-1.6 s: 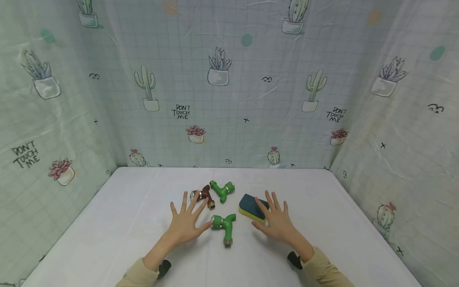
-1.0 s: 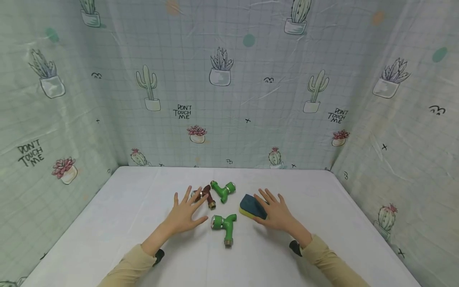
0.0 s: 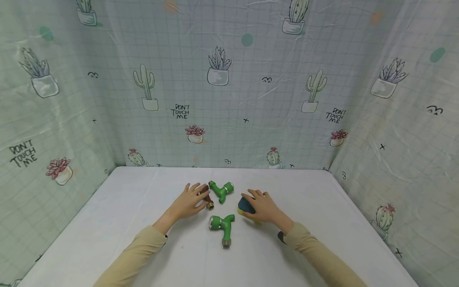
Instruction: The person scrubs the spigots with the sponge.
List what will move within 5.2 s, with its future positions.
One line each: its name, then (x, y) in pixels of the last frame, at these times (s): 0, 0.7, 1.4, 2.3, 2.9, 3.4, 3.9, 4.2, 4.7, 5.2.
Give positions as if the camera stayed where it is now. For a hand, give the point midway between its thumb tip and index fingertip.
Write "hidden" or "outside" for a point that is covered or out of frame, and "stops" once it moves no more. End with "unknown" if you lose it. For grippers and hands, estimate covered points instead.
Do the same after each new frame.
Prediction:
brown spigot: (206, 195) (206, 195) (206, 196) (206, 196) (205, 198) (205, 199) (206, 197) (208, 198) (220, 206) (225, 206)
blue and yellow sponge: (250, 207) (250, 207) (250, 206) (259, 204) (265, 208) (265, 209) (261, 207) (255, 206) (246, 205) (243, 210)
left hand: (207, 198) (205, 197) (205, 196) (206, 197) (203, 200) (202, 199) (204, 199) (209, 196) (217, 198) (222, 208)
right hand: (241, 205) (238, 205) (238, 206) (249, 205) (255, 208) (255, 209) (251, 207) (246, 204) (238, 207) (233, 215)

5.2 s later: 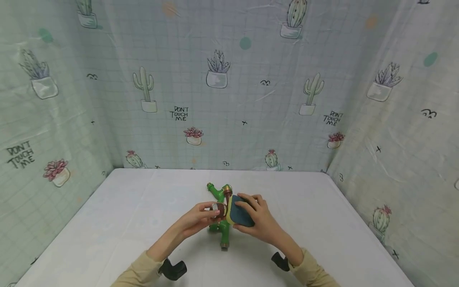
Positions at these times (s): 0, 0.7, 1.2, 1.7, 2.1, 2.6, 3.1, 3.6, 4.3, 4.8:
brown spigot: (224, 207) (219, 201) (222, 211) (220, 214) (221, 210) (223, 219) (220, 214) (218, 221) (219, 213) (218, 223)
blue and yellow sponge: (241, 211) (232, 215) (242, 201) (237, 215) (232, 230) (246, 214) (232, 228) (237, 223) (231, 229) (237, 222)
left hand: (220, 209) (214, 199) (215, 201) (216, 202) (220, 205) stops
right hand: (232, 216) (224, 218) (234, 204) (226, 221) (222, 237) (236, 220) (221, 238) (226, 232) (220, 238) (228, 229)

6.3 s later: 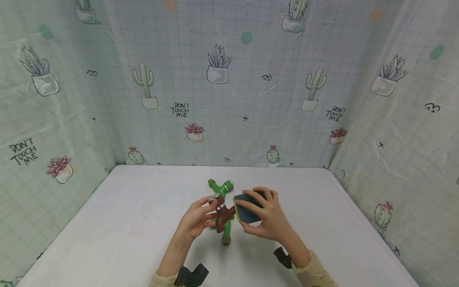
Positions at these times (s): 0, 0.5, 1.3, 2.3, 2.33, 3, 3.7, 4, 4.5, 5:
brown spigot: (224, 214) (224, 215) (223, 212) (234, 206) (234, 206) (230, 202) (227, 213) (222, 214) (226, 216) (224, 218)
blue and yellow sponge: (249, 208) (246, 208) (240, 210) (253, 199) (252, 201) (237, 226) (246, 214) (238, 221) (249, 205) (241, 214)
left hand: (218, 200) (219, 201) (216, 198) (223, 199) (223, 198) (219, 190) (219, 199) stops
right hand: (236, 213) (233, 212) (228, 213) (247, 199) (246, 201) (228, 229) (233, 220) (226, 229) (237, 209) (230, 217)

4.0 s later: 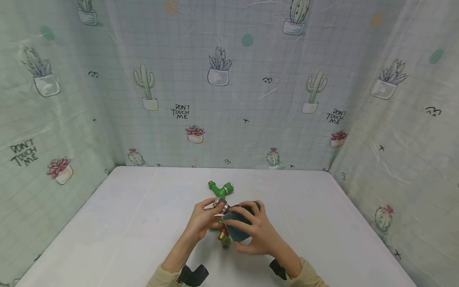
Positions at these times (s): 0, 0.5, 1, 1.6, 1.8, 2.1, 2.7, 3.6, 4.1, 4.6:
brown spigot: (223, 217) (226, 219) (225, 221) (229, 220) (228, 220) (224, 219) (229, 227) (226, 212) (228, 215) (229, 219)
blue and yellow sponge: (239, 224) (250, 207) (242, 217) (250, 209) (243, 213) (239, 217) (249, 212) (249, 212) (250, 206) (244, 207)
left hand: (222, 202) (218, 205) (220, 204) (221, 207) (221, 207) (217, 205) (227, 223) (225, 213) (227, 217) (231, 219)
right hand: (227, 233) (238, 212) (230, 220) (238, 212) (232, 215) (225, 221) (232, 214) (233, 215) (236, 207) (232, 207)

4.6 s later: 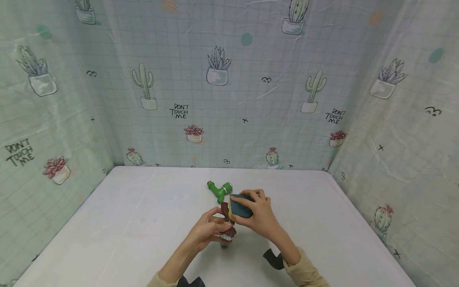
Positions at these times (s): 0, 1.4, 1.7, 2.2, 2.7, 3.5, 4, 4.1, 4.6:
blue and yellow sponge: (242, 206) (249, 211) (248, 211) (251, 212) (246, 213) (248, 220) (246, 211) stops
left hand: (230, 219) (223, 207) (221, 213) (225, 220) (229, 215) stops
right hand: (231, 207) (238, 213) (236, 214) (239, 214) (233, 216) (236, 224) (234, 214) stops

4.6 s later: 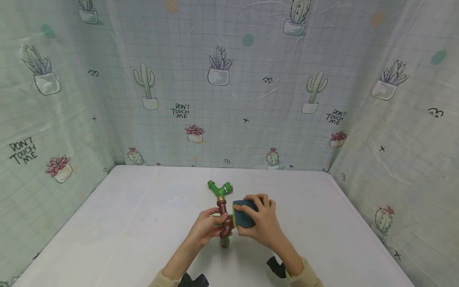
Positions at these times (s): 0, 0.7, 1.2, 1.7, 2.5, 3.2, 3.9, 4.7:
brown spigot: (225, 219) (223, 214) (226, 214) (229, 214) (228, 217) (229, 218) (225, 215) (233, 228)
blue and yellow sponge: (246, 214) (247, 217) (252, 213) (250, 212) (252, 212) (253, 205) (253, 210) (250, 210)
left hand: (226, 214) (219, 207) (225, 210) (234, 218) (231, 213) (227, 211) (224, 209) (235, 219)
right hand: (234, 217) (236, 227) (242, 219) (239, 215) (241, 215) (241, 208) (243, 215) (241, 212)

